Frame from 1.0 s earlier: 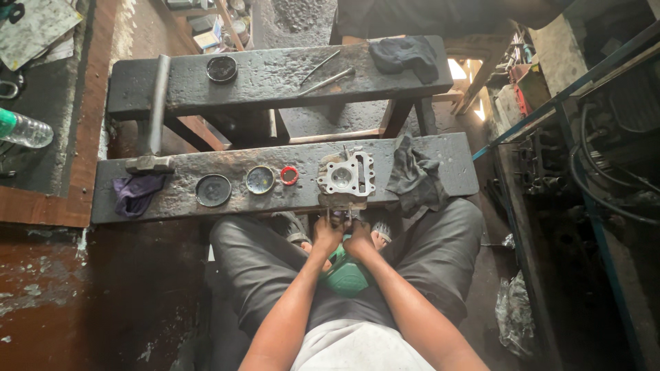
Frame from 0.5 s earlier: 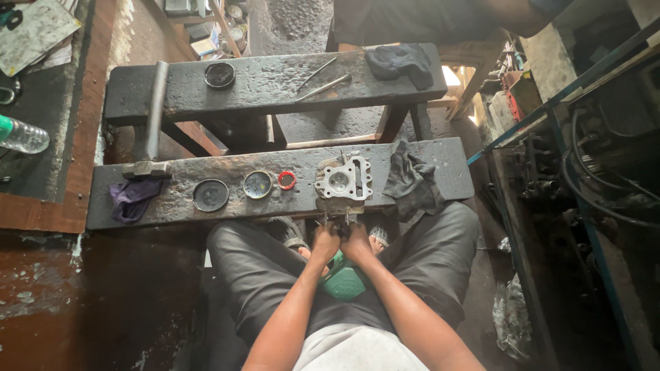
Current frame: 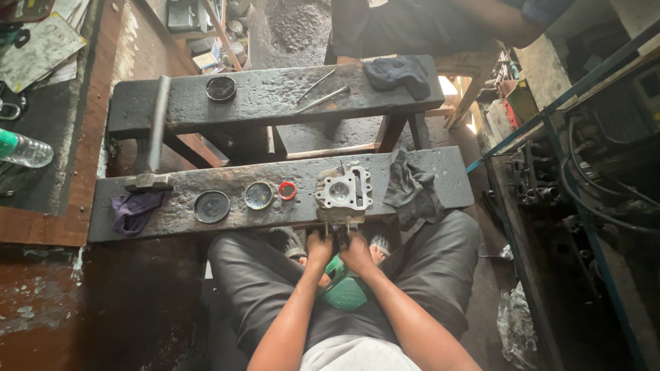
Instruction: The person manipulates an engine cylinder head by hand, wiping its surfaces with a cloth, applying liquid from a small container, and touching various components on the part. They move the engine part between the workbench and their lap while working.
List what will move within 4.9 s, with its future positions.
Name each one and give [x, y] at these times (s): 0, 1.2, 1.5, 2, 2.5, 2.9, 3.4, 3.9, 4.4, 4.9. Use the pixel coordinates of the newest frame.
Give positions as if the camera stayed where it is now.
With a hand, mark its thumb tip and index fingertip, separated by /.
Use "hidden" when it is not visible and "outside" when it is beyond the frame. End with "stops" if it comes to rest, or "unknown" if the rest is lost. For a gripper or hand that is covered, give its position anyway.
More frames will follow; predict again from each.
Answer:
metal engine cylinder head: [343, 192] [343, 191] [342, 193] [334, 196] [331, 200] stops
left hand: [330, 231]/[325, 231] [328, 232]/[325, 230] [327, 231]/[323, 232] [326, 234]/[323, 237] [319, 239]/[306, 251] [324, 242]/[310, 252] [325, 251]/[308, 260] [324, 252]/[309, 261] [324, 250]/[306, 259] [323, 241]/[306, 249]
right hand: [345, 244]/[345, 237] [345, 239]/[342, 233] [346, 245]/[350, 232] [321, 250]/[326, 243] [332, 236]/[334, 237] [332, 248]/[333, 248] [346, 237]/[347, 237] [353, 230]/[354, 230] [352, 233]/[355, 232] [351, 237]/[354, 235]

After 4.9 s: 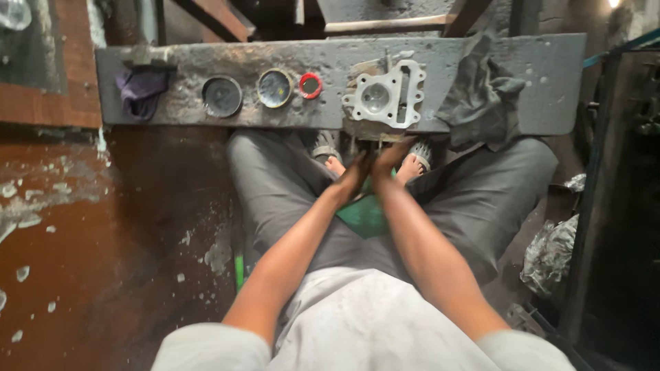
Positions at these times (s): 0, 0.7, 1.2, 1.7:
left hand: [359, 145]/[340, 150] [359, 151]/[343, 156] [359, 153]/[348, 156] [357, 162]/[356, 167]
right hand: [393, 145]/[398, 142] [389, 143]/[396, 140] [404, 132]/[411, 130] [396, 146]/[403, 141]

